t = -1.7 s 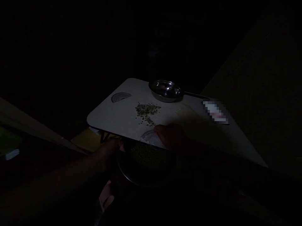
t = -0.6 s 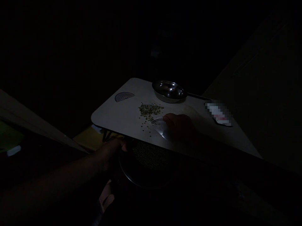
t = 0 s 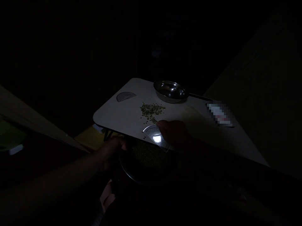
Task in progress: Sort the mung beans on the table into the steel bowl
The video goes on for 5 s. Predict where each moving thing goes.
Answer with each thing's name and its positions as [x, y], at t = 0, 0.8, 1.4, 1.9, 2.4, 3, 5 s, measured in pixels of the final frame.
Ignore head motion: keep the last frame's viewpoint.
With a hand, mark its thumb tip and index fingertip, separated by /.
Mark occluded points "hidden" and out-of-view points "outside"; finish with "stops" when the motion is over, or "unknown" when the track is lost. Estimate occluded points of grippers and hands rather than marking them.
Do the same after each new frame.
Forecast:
clear plastic protractor: [155, 136] [162, 128] [156, 124] [153, 117] [155, 123] [151, 123] [163, 122]
large steel bowl of mung beans: [150, 162] [149, 162] [146, 162] [143, 160] [144, 161] [143, 161] [146, 160]
right hand: [160, 127]/[159, 128] [165, 122]/[165, 123] [162, 119]/[162, 120] [155, 110]/[156, 112] [160, 118]/[161, 120] [156, 117]/[157, 119] [169, 119]/[170, 120]

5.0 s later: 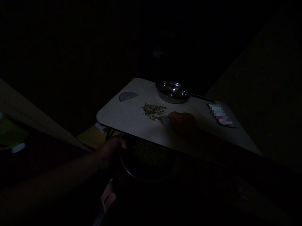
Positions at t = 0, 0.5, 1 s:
clear plastic protractor: [166, 122] [156, 124] [156, 128]
right hand: [172, 119]/[172, 119] [158, 113]/[158, 115] [161, 121]/[160, 122]

